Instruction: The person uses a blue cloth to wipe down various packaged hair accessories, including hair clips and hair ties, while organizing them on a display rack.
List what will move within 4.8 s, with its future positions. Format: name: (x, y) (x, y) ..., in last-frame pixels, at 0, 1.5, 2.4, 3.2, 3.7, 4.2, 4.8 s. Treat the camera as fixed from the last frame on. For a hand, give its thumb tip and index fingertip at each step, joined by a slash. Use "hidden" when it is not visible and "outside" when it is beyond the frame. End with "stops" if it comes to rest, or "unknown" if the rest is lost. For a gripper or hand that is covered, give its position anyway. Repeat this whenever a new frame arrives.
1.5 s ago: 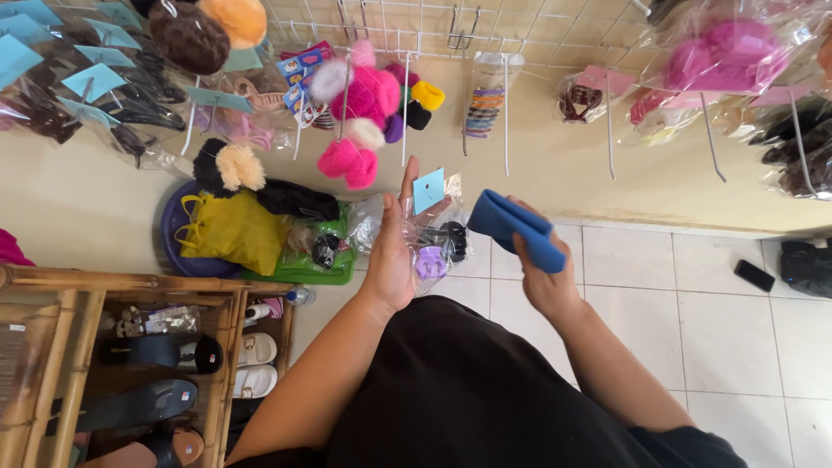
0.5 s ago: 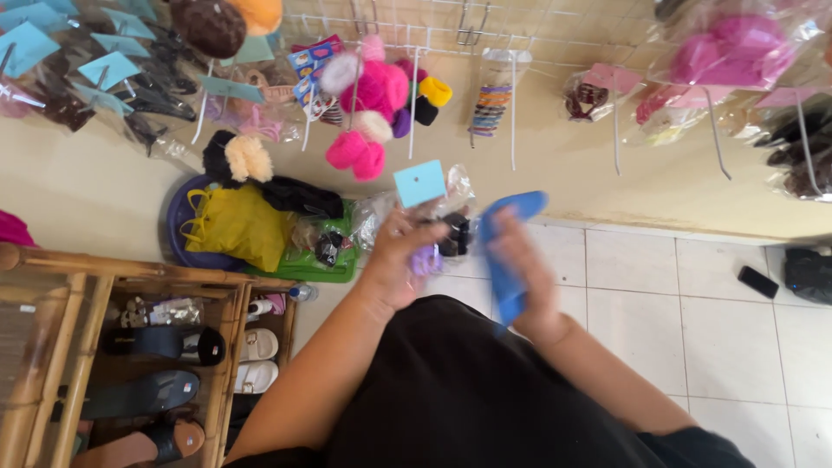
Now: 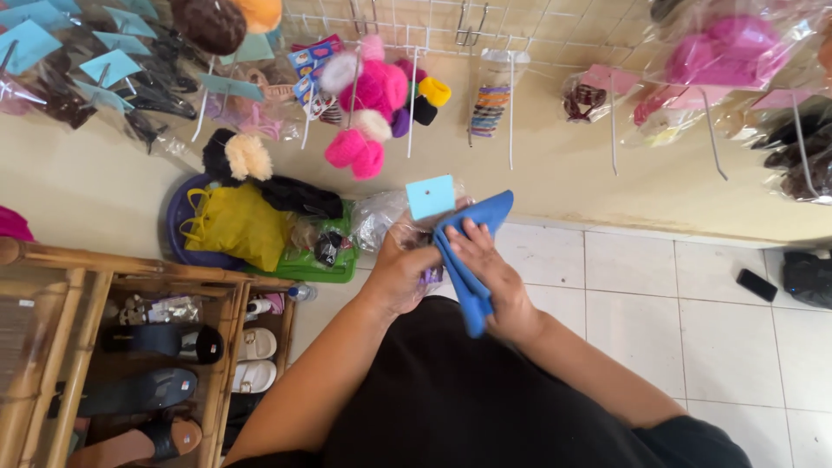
blue cloth: (468, 257) (478, 247) (463, 239) (516, 225) (510, 257) (568, 229) (526, 200)
clear bag of purple and black claw clips with blue tag: (429, 234) (428, 246) (440, 285) (437, 243) (489, 240) (458, 242) (462, 251)
left hand: (447, 245)/(450, 201) (430, 238)/(446, 204) (449, 255)/(463, 228) (444, 247)/(451, 205) (474, 246)/(427, 186) (432, 210)/(458, 198) (428, 212)/(466, 196)
right hand: (472, 270)/(461, 240) (491, 288)/(471, 283) (452, 281)/(436, 240) (516, 226)/(512, 201) (518, 229)/(489, 225) (565, 229)/(562, 212) (511, 207)/(502, 185)

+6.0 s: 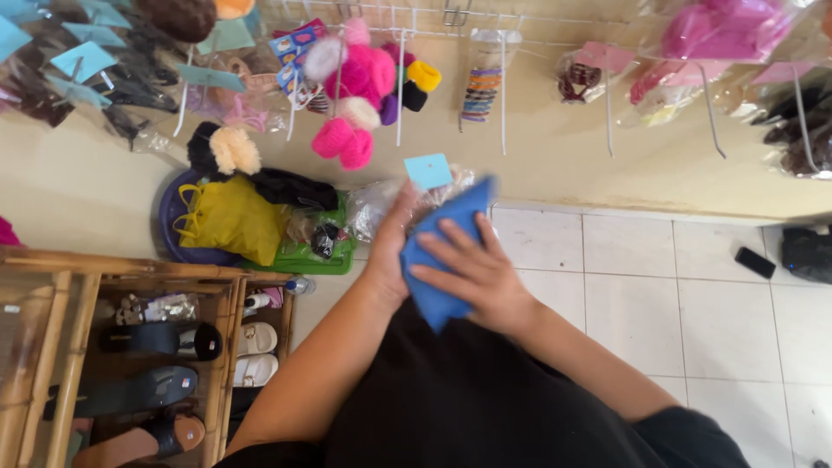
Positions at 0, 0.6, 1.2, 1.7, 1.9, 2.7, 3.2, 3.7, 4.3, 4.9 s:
blue cloth: (445, 254) (517, 232) (466, 252) (476, 238) (488, 236) (510, 250) (485, 247) (476, 271) (477, 247) (500, 231)
clear bag of purple and black claw clips with blue tag: (433, 192) (434, 232) (430, 292) (443, 271) (441, 279) (435, 235) (431, 237) (431, 262) (438, 286) (451, 268)
left hand: (390, 178)/(426, 168) (426, 234)/(428, 191) (450, 235)/(470, 224) (445, 245)/(474, 223) (436, 246)/(451, 245) (416, 216)/(439, 176) (411, 225)/(429, 174) (428, 252)/(472, 214) (429, 246)/(448, 236) (444, 251)/(472, 227)
right hand: (445, 294)/(428, 261) (507, 243)/(507, 212) (466, 284)/(454, 245) (488, 247)/(465, 218) (526, 274)/(471, 250) (517, 279)/(502, 255) (494, 286)/(471, 273) (477, 307)/(457, 281) (474, 292)/(456, 259) (493, 246)/(479, 214)

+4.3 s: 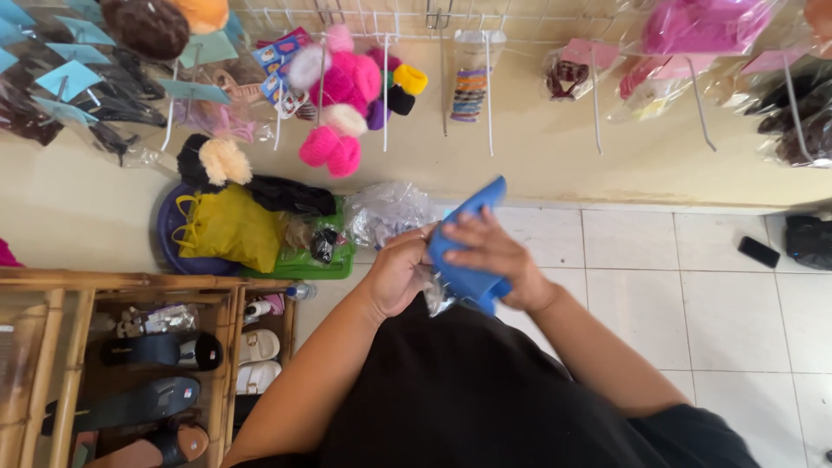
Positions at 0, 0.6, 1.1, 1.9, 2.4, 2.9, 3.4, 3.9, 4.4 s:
blue cloth: (471, 247) (494, 230) (479, 258) (494, 257) (506, 240) (492, 254) (413, 295) (418, 304) (474, 324)
clear bag of purple and black claw clips with blue tag: (434, 286) (445, 268) (433, 253) (424, 235) (484, 229) (441, 232) (392, 254) (391, 313) (513, 278)
left hand: (425, 247)/(443, 236) (438, 251)/(466, 227) (417, 232)/(450, 188) (404, 213)/(413, 164) (472, 229)/(409, 174) (421, 213)/(436, 209) (374, 246)/(401, 243) (389, 263)/(414, 263) (460, 274)/(484, 269)
right hand: (469, 292)/(450, 259) (487, 245)/(471, 213) (477, 296)/(471, 274) (497, 279)/(480, 261) (510, 221)/(480, 215) (499, 243)/(481, 235) (403, 325)/(390, 297) (425, 320)/(426, 302) (468, 358)/(457, 329)

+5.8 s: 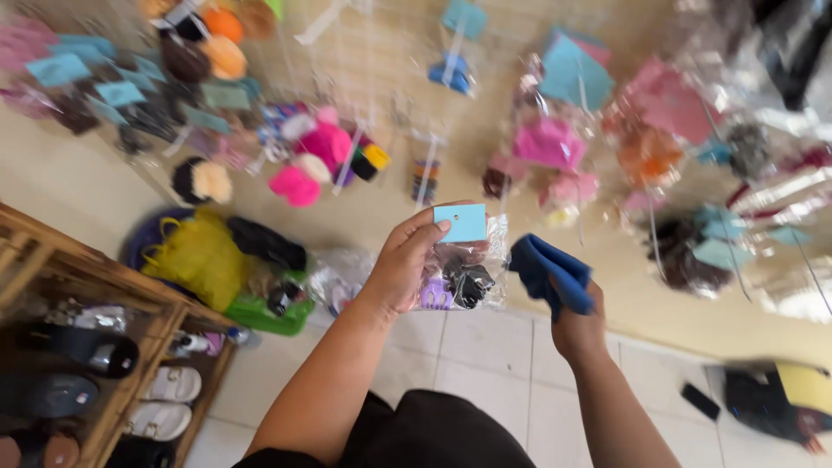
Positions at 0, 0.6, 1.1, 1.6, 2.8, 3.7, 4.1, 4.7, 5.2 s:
blue cloth: (549, 273) (357, 202) (293, 207) (353, 160) (369, 184) (80, 287) outside outside outside
clear bag of purple and black claw clips with blue tag: (462, 264) (358, 19) outside outside outside hidden hidden hidden hidden
left hand: (444, 223)/(471, 206) outside unknown
right hand: (553, 271)/(543, 251) (357, 197)/(347, 184) (295, 203)/(287, 194) (357, 155)/(354, 135) (370, 180)/(365, 161) (75, 285)/(70, 274) outside outside outside

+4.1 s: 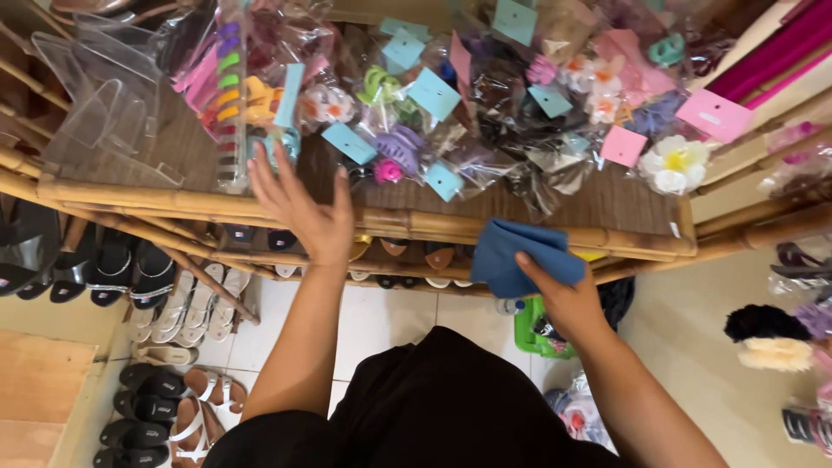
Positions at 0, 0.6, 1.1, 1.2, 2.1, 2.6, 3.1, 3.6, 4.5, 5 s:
blue cloth: (523, 257) (440, 196) (472, 218) (503, 216) (680, 323) outside outside outside outside outside
long clear pack of multicolored hair clips: (230, 94) (232, 29) (241, 36) (302, 52) (721, 281) (728, 345) outside outside outside outside
left hand: (343, 172)/(284, 143) (267, 103)/(189, 75) (286, 141)/(206, 84) (338, 185)/(314, 117) (641, 271)/(665, 295) (685, 315)/(731, 361) outside outside outside outside
right hand: (522, 260)/(520, 247) (455, 210)/(437, 156) (480, 218)/(477, 205) (514, 215)/(510, 208) (662, 350)/(651, 319) outside outside outside outside outside

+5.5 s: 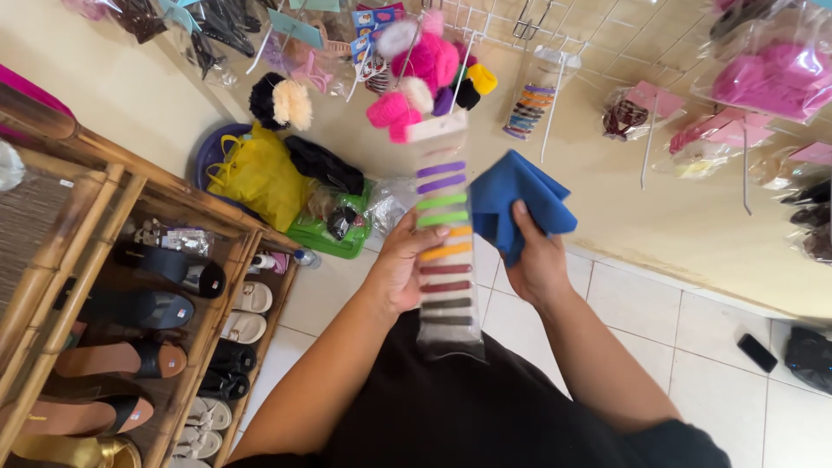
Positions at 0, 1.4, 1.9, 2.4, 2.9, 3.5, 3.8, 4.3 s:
blue cloth: (517, 202) (448, 203) (443, 284) (480, 155) (528, 214) (518, 275) (505, 282) (545, 262)
long clear pack of multicolored hair clips: (445, 234) (447, 249) (436, 212) (461, 249) (414, 176) (417, 183) (436, 216) (459, 267)
left hand: (441, 230)/(440, 200) (430, 212)/(465, 213) (400, 182)/(450, 181) (469, 239)/(472, 207) (425, 176)/(423, 146) (414, 160)/(412, 153) (434, 189)/(440, 184) (498, 227)/(505, 203)
right hand: (520, 205)/(516, 183) (433, 226)/(433, 176) (434, 323)/(417, 288) (468, 174)/(475, 129) (533, 206)/(534, 192) (507, 251)/(511, 250) (487, 269)/(477, 247) (521, 221)/(515, 220)

